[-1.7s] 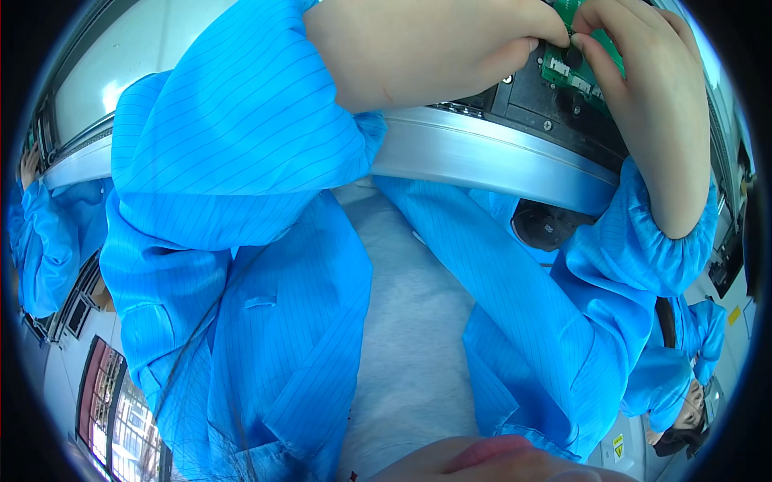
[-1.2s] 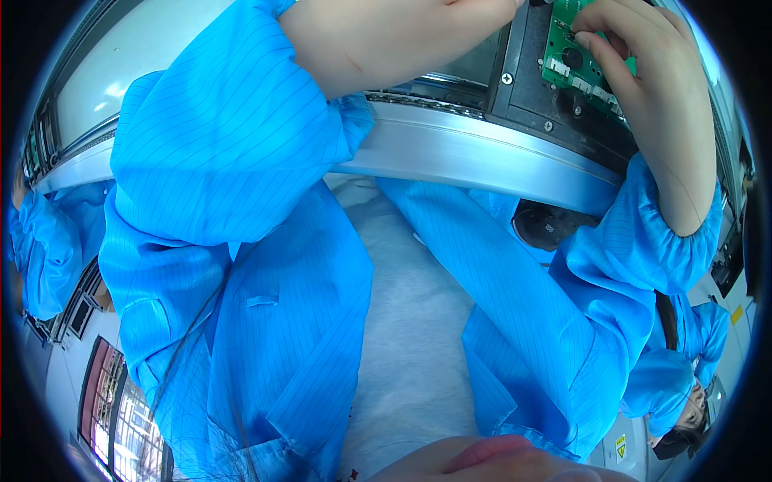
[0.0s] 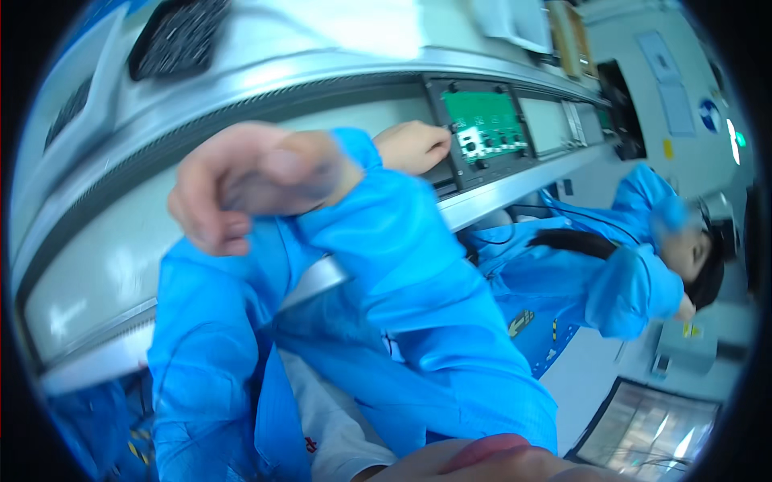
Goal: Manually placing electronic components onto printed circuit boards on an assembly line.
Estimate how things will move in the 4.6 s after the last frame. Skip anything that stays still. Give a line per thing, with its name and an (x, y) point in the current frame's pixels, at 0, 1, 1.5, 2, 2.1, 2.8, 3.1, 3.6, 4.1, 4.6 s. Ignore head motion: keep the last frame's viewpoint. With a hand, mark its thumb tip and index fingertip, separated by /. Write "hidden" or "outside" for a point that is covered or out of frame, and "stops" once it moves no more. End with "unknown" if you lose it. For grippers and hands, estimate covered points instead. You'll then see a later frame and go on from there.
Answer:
left hand: (445, 151)/(444, 151) (176, 143)/(185, 143) (157, 142)/(167, 143) (116, 138)/(153, 130) (118, 139)/(153, 131) (122, 141)/(152, 140) (124, 143)/(154, 144) stops
right hand: (288, 172)/(209, 249) (172, 42)/(175, 26) (188, 7)/(196, 6) (122, 143)/(124, 127) (133, 76)/(139, 62) (184, 29)/(188, 29) (176, 29)/(183, 25) (173, 37)/(181, 31) (157, 41)/(155, 26) (142, 18)/(148, 10)

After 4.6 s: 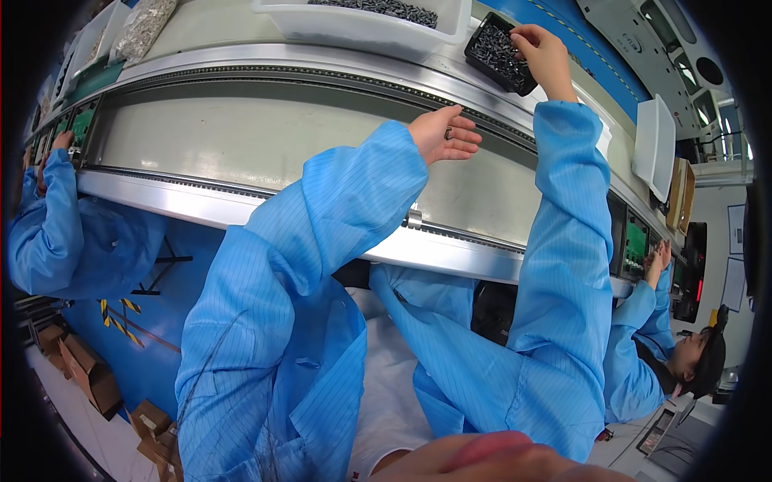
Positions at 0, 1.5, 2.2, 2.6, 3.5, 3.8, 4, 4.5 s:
handful of small black capacitors: (449, 134) hidden (404, 153) (409, 152) (420, 157) (417, 155) (417, 148) hidden
left hand: (455, 105)/(471, 127) (428, 127)/(445, 140) (416, 115)/(435, 127) (414, 117)/(435, 131) (421, 121)/(438, 144) (419, 118)/(436, 141) (421, 113)/(430, 139) (355, 74)/(373, 72)
right hand: (511, 36)/(510, 31) (426, 161)/(430, 151) (414, 162)/(424, 146) (423, 157)/(429, 140) (410, 181)/(422, 147) (408, 181)/(419, 147) (410, 177)/(417, 141) (456, 131)/(456, 121)

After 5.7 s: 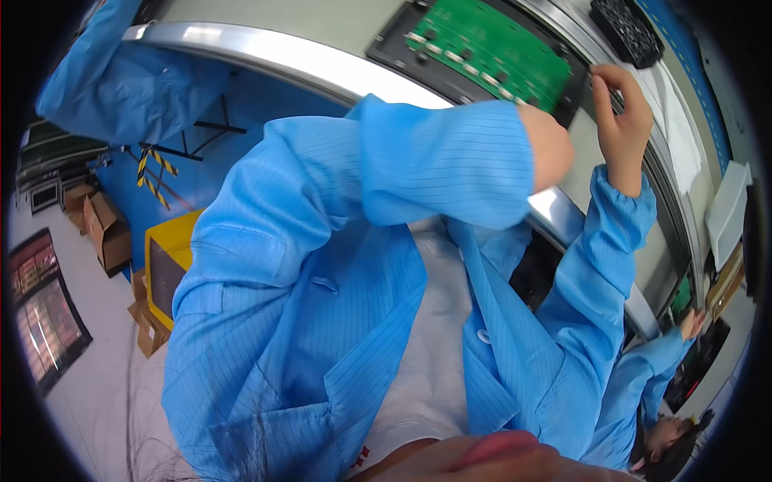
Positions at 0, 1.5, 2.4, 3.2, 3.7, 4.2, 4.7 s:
green circuit board on black carrier: (489, 51) (559, 133) stops
small black capacitor: hidden (604, 108) (601, 154) (592, 150) hidden hidden hidden
left hand: (524, 165)/(523, 159) (593, 94)/(595, 114) (599, 57)/(606, 92) (584, 34)/(594, 76) (570, 29)/(595, 82) (574, 40)/(598, 108) (581, 56)/(593, 112)
right hand: (594, 77)/(596, 70) (603, 119)/(613, 114) (607, 160)/(610, 158) (597, 156)/(603, 155) (609, 145)/(611, 141) (568, 117)/(571, 106) (592, 120)/(603, 118)

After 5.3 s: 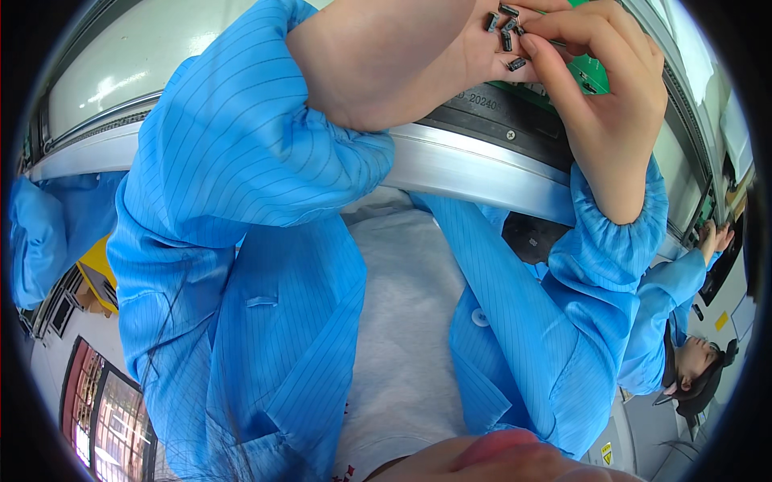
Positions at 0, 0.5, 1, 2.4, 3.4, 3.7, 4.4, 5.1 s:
handful of small black capacitors: (507, 31) (501, 33) hidden (481, 28) hidden hidden hidden hidden
small black capacitor: (521, 31) (591, 23) (579, 28) (571, 69) (597, 80) (605, 84) (622, 60) (578, 58)
left hand: outside/(600, 32) outside/(593, 38) (576, 34)/(563, 40) outside (537, 262)/(572, 225) (510, 304)/(552, 268) (564, 70)/(588, 31) (537, 52)/(544, 29)
right hand: (543, 47)/(552, 38) (583, 37)/(602, 35) (581, 38)/(600, 23) (583, 76)/(591, 71) (609, 85)/(613, 78) (615, 90)/(621, 85) (616, 71)/(629, 57) (582, 67)/(596, 58)

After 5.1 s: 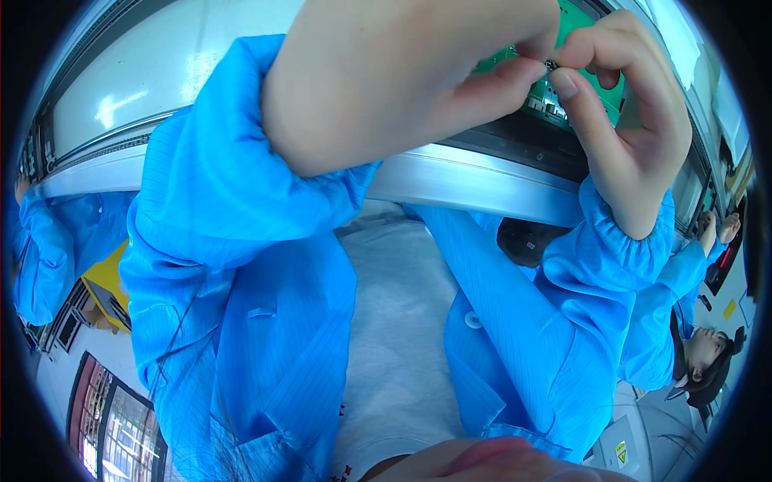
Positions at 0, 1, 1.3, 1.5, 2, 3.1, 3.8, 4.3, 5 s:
small black capacitor: (551, 65) (567, 70) (566, 77) (567, 81) (578, 86) hidden hidden hidden hidden
small black capacitor: hidden hidden hidden hidden hidden (436, 35) (498, 14) (502, 14) (534, 63)
left hand: (512, 63)/(515, 42) outside outside outside outside outside (475, 7)/(474, 37) (471, 20)/(467, 17) outside/(518, 8)
right hand: (557, 73)/(570, 62) (576, 78)/(587, 74) (577, 82)/(587, 76) (580, 84)/(589, 79) (588, 88)/(598, 85) (454, 53)/(448, 25) (508, 23)/(504, 3) (513, 26)/(511, 15) (544, 68)/(554, 64)

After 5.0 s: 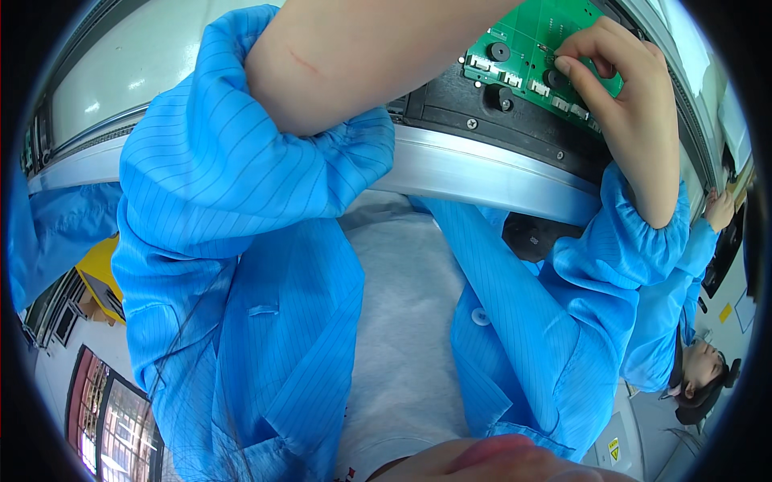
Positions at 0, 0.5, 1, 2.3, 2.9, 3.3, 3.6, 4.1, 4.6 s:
small black capacitor: (556, 55) (544, 68) (564, 62) hidden hidden hidden hidden hidden hidden
small black capacitor: hidden hidden hidden (501, 49) (565, 20) (596, 30) (593, 21) (609, 9) (544, 22)
left hand: outside outside/(525, 6) outside outside/(595, 46) (558, 12)/(547, 30) (589, 21)/(566, 44) (591, 34)/(557, 40) (496, 48)/(490, 34) outside
right hand: (567, 62)/(577, 57) (557, 71)/(571, 70) (577, 63)/(585, 60) (504, 53)/(503, 27) (550, 37)/(575, 21) (596, 35)/(597, 18) (602, 39)/(600, 25) (613, 14)/(618, 24) (557, 31)/(571, 34)

